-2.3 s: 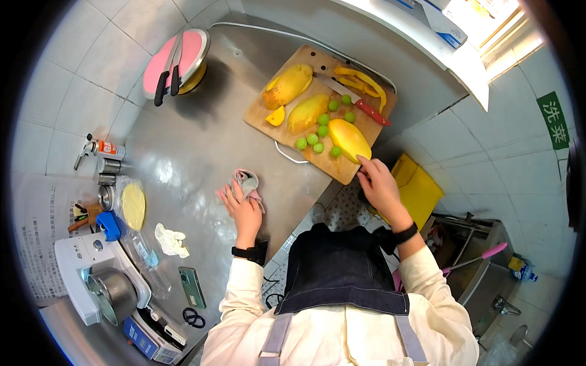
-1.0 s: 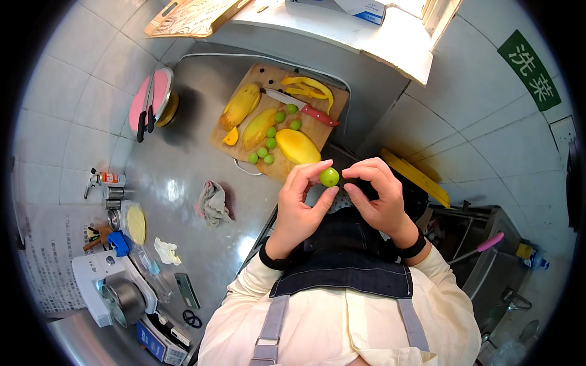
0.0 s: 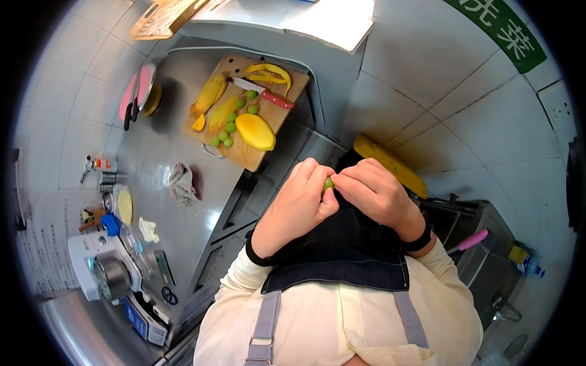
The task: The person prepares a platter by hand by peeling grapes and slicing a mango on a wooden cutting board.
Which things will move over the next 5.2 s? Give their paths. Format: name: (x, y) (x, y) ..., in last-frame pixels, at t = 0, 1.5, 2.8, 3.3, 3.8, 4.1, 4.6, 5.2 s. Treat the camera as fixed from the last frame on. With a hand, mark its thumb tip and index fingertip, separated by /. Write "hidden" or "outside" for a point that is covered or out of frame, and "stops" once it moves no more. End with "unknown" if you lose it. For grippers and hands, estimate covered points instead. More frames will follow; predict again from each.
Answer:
green grape: (328, 184) (331, 175) (334, 175) (326, 188) (337, 194) (335, 193) (333, 191) (332, 189)
left hand: (327, 191)/(331, 174) (328, 192)/(334, 166) (331, 198)/(331, 167) (323, 207)/(333, 178) (334, 216)/(335, 187) (333, 212)/(336, 187) (331, 206)/(331, 181) (330, 204)/(332, 180)
right hand: (343, 193)/(341, 180) (379, 203)/(380, 196) (342, 181)/(341, 179) (374, 190)/(371, 183) (369, 207)/(376, 200) (346, 205)/(353, 200) (343, 197)/(347, 196) (344, 198)/(347, 194)

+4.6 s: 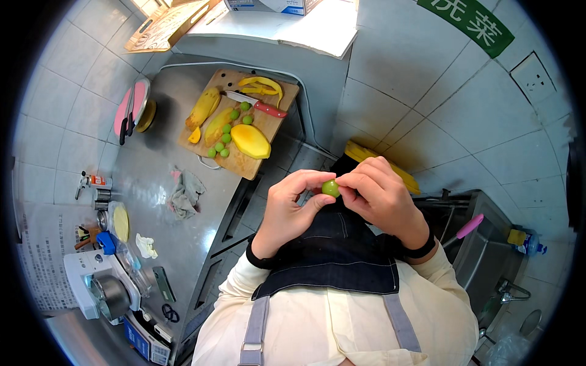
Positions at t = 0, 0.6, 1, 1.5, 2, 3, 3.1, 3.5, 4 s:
right hand: (343, 187)/(347, 184) (344, 188)/(346, 183) (339, 186)/(343, 183) (345, 193)/(346, 189) (375, 196)/(376, 193) (342, 187)/(345, 181) (341, 186)/(343, 180) (336, 182)/(333, 183) (383, 189)/(385, 182)

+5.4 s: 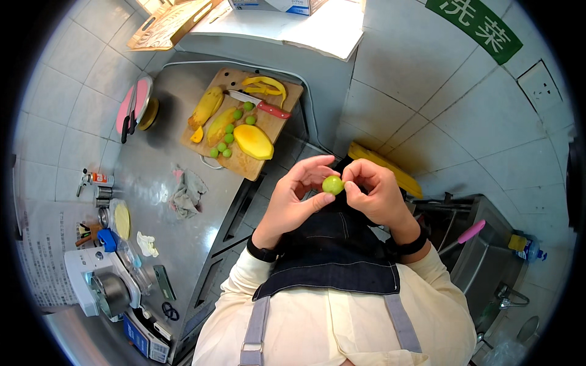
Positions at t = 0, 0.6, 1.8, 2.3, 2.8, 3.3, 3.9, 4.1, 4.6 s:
left hand: (333, 198)/(331, 167) (328, 190)/(328, 164) (326, 187)/(322, 165) (325, 194)/(328, 171) (328, 193)/(329, 171) (326, 193)/(334, 171) (328, 189)/(332, 168) (329, 190)/(334, 172) (327, 186)/(333, 167)
right hand: (343, 190)/(344, 184) (337, 184)/(341, 178) (336, 176)/(342, 176) (338, 190)/(340, 183) (343, 185)/(343, 179) (364, 180)/(364, 174) (393, 194)/(392, 182) (382, 193)/(383, 177) (339, 190)/(342, 180)

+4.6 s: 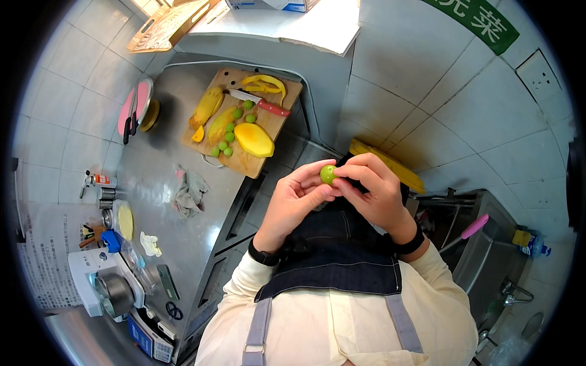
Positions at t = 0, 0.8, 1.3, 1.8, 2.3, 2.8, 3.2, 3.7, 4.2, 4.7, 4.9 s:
left hand: (326, 180)/(332, 162) (331, 186)/(333, 172) (333, 190)/(328, 171) (331, 189)/(335, 170) (330, 187)/(334, 165) (331, 188)/(335, 168) (330, 186)/(333, 167) (327, 190)/(333, 170) (331, 189)/(325, 163) (326, 191)/(330, 169) (323, 190)/(325, 166)
right hand: (338, 184)/(340, 175) (342, 184)/(344, 177) (340, 187)/(343, 179) (341, 184)/(345, 178) (339, 182)/(343, 175) (341, 186)/(343, 179) (340, 185)/(344, 179) (341, 177)/(347, 178) (340, 184)/(343, 178) (347, 182)/(347, 177) (363, 189)/(362, 184)

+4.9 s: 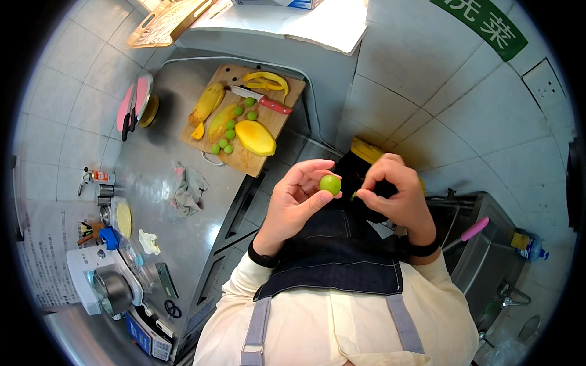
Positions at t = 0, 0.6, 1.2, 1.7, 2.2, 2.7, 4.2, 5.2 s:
left hand: (329, 192)/(331, 167) (338, 192)/(336, 168) (342, 196)/(337, 172) (343, 199)/(340, 178) (341, 198)/(340, 177) (337, 199)/(339, 176) (333, 191)/(324, 170) (333, 184)/(333, 156)
right hand: (368, 191)/(367, 186) (383, 183)/(382, 178) (355, 186)/(356, 181) (353, 186)/(358, 186) (351, 192)/(353, 187) (347, 182)/(350, 183) (342, 181)/(346, 176) (343, 179)/(347, 172)

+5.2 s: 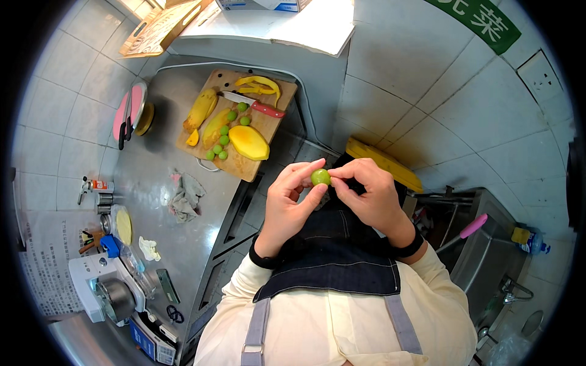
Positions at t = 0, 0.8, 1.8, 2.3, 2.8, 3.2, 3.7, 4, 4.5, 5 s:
green grape: (320, 178) (317, 180) (318, 188) (326, 191) (280, 169) (231, 159) stops
grey and pink cloth: (185, 197) (185, 197) (185, 197) (185, 197) (185, 197) (185, 197) (181, 200) (186, 196) (206, 221) (197, 222)
left hand: (324, 188)/(323, 160) (320, 191)/(321, 162) (322, 196)/(317, 178) (324, 198)/(323, 177) (289, 172)/(286, 158) (242, 157)/(234, 155) (203, 182)/(188, 179) (196, 199)/(186, 197) (196, 199)/(207, 189) (191, 213)/(200, 206)
right hand: (333, 182)/(337, 176) (335, 180)/(338, 179) (334, 187)/(337, 183) (339, 189)/(341, 184) (376, 193)/(377, 189) (405, 197)/(403, 187) (409, 188)/(421, 172) (378, 179)/(377, 161) (207, 223)/(185, 194) (209, 227)/(200, 209)

